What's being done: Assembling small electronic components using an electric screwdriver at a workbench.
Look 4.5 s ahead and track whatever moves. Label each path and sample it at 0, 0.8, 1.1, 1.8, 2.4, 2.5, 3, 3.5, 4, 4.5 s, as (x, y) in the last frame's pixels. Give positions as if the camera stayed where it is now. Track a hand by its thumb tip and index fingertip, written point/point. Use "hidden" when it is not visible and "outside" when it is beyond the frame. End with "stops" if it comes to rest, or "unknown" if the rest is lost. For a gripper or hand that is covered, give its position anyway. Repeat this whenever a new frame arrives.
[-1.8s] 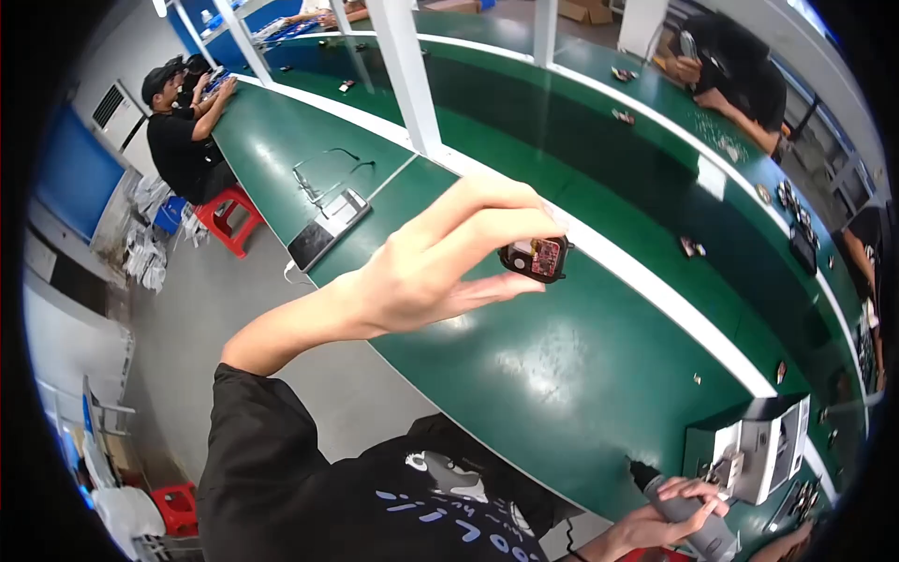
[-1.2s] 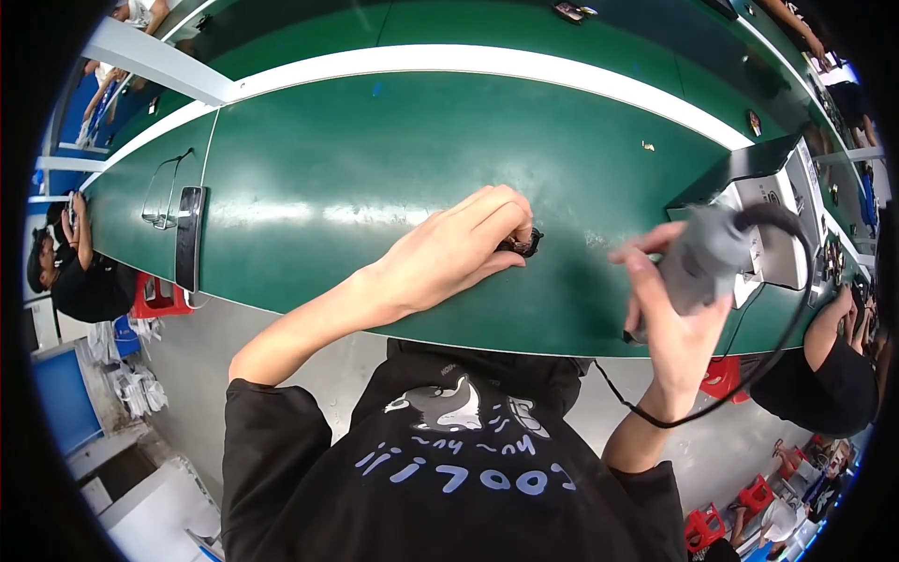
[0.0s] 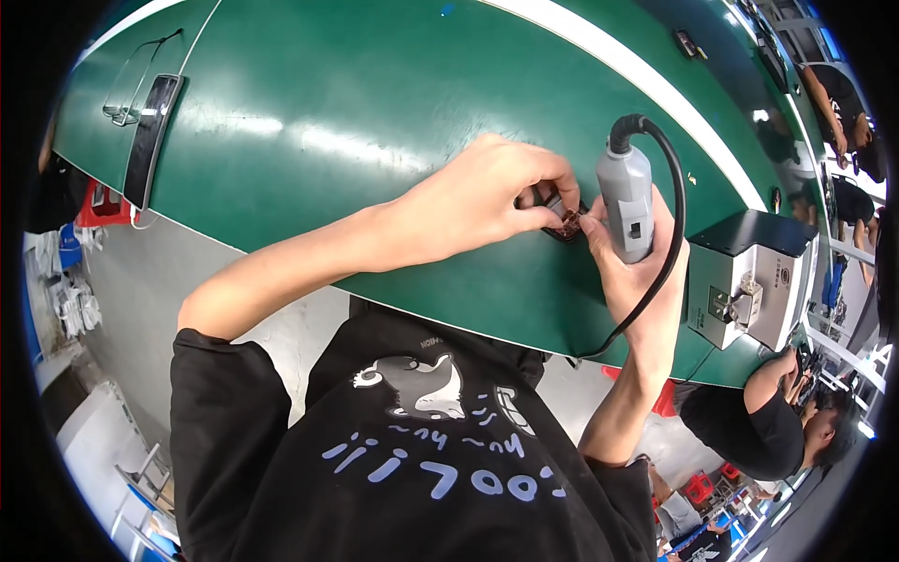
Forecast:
gray corded electric screwdriver: (627, 201) (729, 258) (725, 312) (693, 281) (697, 281) (698, 284) (667, 286) (675, 304) (703, 300) (713, 320)
left hand: (557, 220)/(561, 202) (560, 221)/(582, 197) (566, 210)/(587, 201) (578, 213)/(582, 200) (570, 206)/(569, 202) (569, 208)/(568, 203) (572, 213)/(572, 205) (571, 205)/(568, 200) (571, 209)/(567, 204) (572, 222)/(570, 214)
right hand: (584, 221)/(610, 214) (673, 221)/(687, 228) (800, 455)/(794, 278) (780, 380)/(802, 264) (823, 349)/(820, 207) (824, 353)/(820, 207) (770, 357)/(712, 318) (712, 491)/(727, 327) (745, 474)/(758, 311) (761, 472)/(771, 321)

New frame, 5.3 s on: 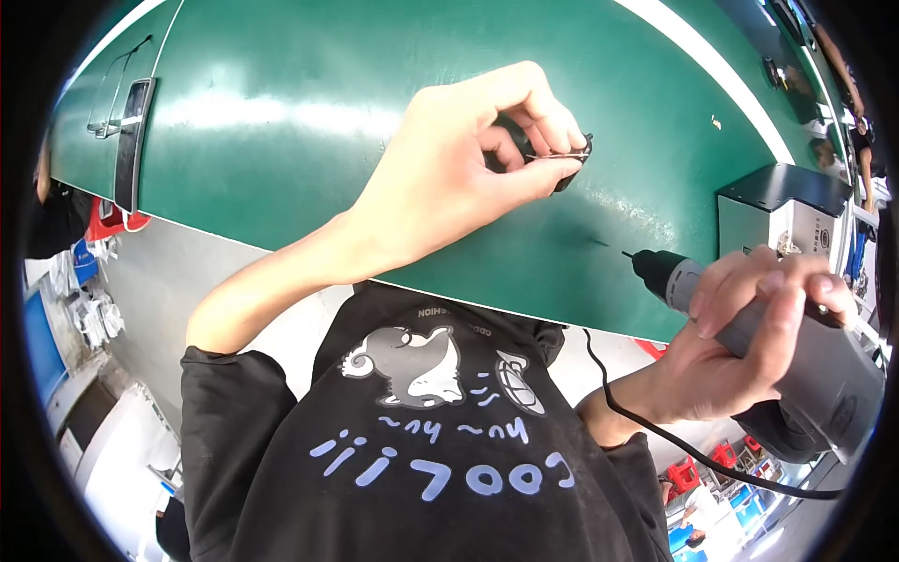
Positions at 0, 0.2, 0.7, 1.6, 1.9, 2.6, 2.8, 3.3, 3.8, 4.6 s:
gray corded electric screwdriver: (773, 344) (756, 366) (684, 333) (665, 288) (677, 217) (700, 377) (726, 440) (718, 446) (703, 463) (662, 457)
black watch case with red circuit board and battery: (565, 159) (587, 122) (636, 138) (612, 147) (586, 104) (640, 264) (683, 284) (678, 353) (651, 409) (606, 393)
left hand: (563, 167)/(551, 152) (579, 155)/(552, 131) (632, 183)/(594, 151) (612, 177)/(602, 163) (575, 127)/(562, 96) (639, 289)/(655, 260) (664, 338)/(687, 313) (628, 415)/(685, 357) (597, 441)/(638, 418) (537, 396)/(559, 391)
right hand: (789, 306)/(820, 278) (672, 254)/(774, 254) (636, 172)/(713, 205) (626, 187)/(674, 207) (659, 188)/(696, 176) (648, 242)/(705, 248) (666, 326)/(727, 328) (644, 361)/(710, 379) (626, 399)/(684, 402) (588, 416)/(623, 424)

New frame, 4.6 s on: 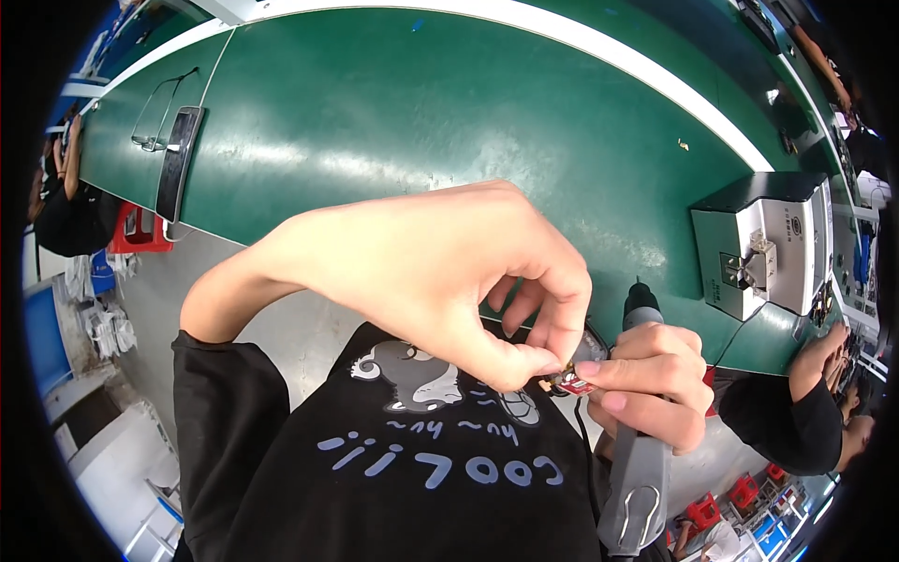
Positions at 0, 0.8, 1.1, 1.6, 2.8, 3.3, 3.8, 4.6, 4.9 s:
gray corded electric screwdriver: (642, 429) (669, 418) (669, 422) (674, 423) (694, 390) (687, 417) (685, 420) (649, 445) (650, 445)
black watch case with red circuit board and battery: (579, 365) (587, 352) (588, 346) (596, 339) (611, 280) (608, 293) (610, 309) (632, 303) (641, 309)
left hand: (517, 366)/(534, 359) (576, 344)/(599, 321) (588, 340)/(609, 322) (576, 305)/(597, 299) (588, 319)/(625, 239) (594, 327)/(585, 300) (591, 380)/(578, 339) (590, 313)/(595, 296) (603, 317)/(608, 301)
right hand: (569, 396)/(597, 393) (582, 369)/(634, 374) (579, 373)/(638, 375) (592, 363)/(646, 376) (620, 316)/(684, 316) (620, 342)/(675, 355) (617, 339)/(676, 356) (599, 354)/(654, 393) (593, 353)/(653, 391)

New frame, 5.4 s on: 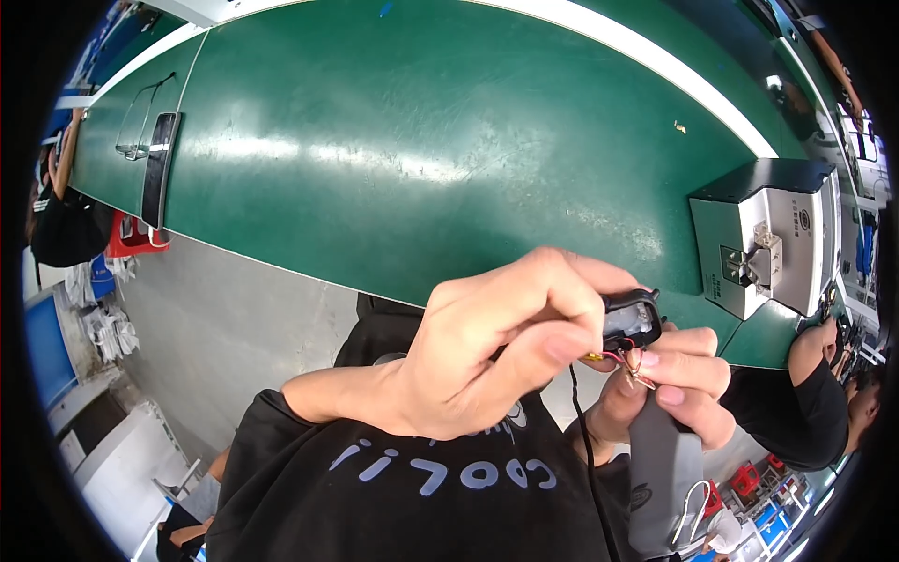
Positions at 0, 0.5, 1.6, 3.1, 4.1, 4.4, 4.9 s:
gray corded electric screwdriver: (663, 457) (684, 456) (665, 433) (677, 246) outside (490, 35) (480, 262)
black watch case with red circuit board and battery: (627, 322) (637, 321) (598, 287) (509, 206) (423, 192) (439, 211) (437, 218)
black watch case with red circuit board and battery: hidden hidden outside hidden hidden (466, 59) (484, 64)
left hand: (582, 357)/(580, 325) (595, 336)/(618, 318) (563, 290)/(587, 271) (492, 196)/(503, 178) (410, 185)/(411, 169) (418, 200)/(433, 184) (413, 215)/(433, 187)
right hand: (600, 365)/(664, 404) (601, 368)/(657, 388) (592, 319)/(645, 337) (626, 239)/(658, 217) outside (488, 59)/(498, 22) (493, 243)/(474, 201)

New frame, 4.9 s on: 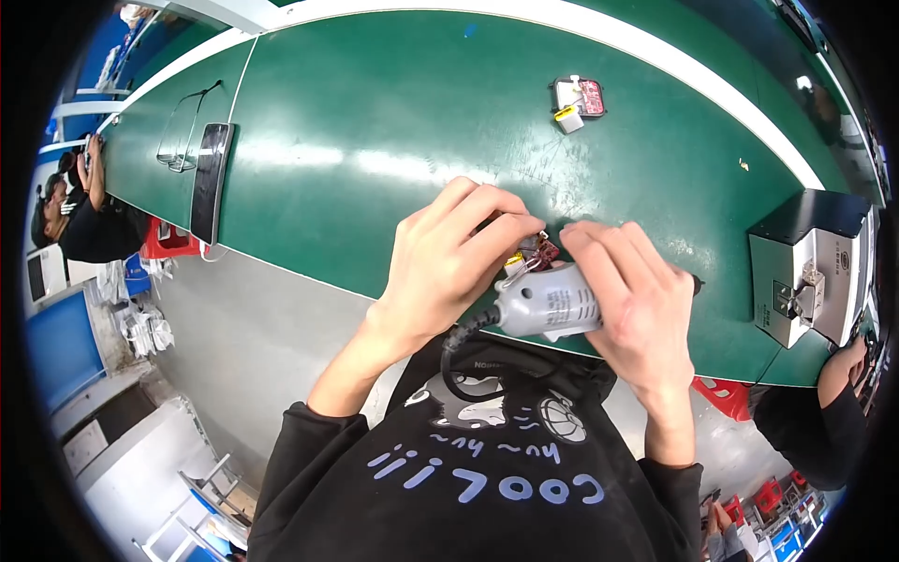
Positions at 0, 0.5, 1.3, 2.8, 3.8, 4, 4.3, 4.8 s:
gray corded electric screwdriver: (576, 299) (562, 317) (537, 318) (530, 326) (538, 318) (546, 322) (550, 334) (552, 345)
left hand: (506, 247)/(532, 224) (516, 254)/(529, 233) (511, 241)/(525, 229) (502, 262)/(517, 231) (506, 257)/(519, 232) (506, 263)/(522, 239) stops
right hand: (586, 280)/(574, 242) (566, 288)/(559, 253) (548, 280)/(538, 254) (541, 285)/(535, 274) (550, 292)/(547, 254) (558, 297)/(550, 254) (557, 302)/(543, 261) (556, 310)/(542, 272)

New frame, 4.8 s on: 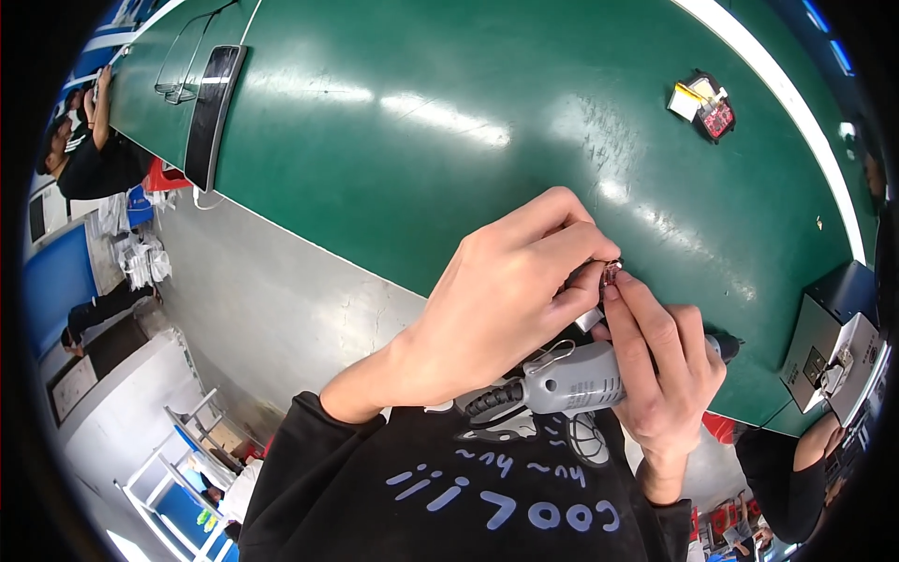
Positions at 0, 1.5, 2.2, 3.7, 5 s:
gray corded electric screwdriver: (607, 372) (601, 377) (593, 379) (627, 363) (628, 363)
black watch case with red circuit board and battery: (607, 278) (583, 286) (582, 283) (614, 306) (622, 304)
left hand: (582, 270)/(610, 253) (564, 311)/(596, 264) (559, 295)/(592, 253) (583, 290)/(610, 272) (596, 280)/(610, 275)
right hand: (614, 329)/(616, 290) (621, 349)/(603, 299) (618, 356)/(600, 298) (632, 345)/(633, 300) (633, 342)/(637, 298)

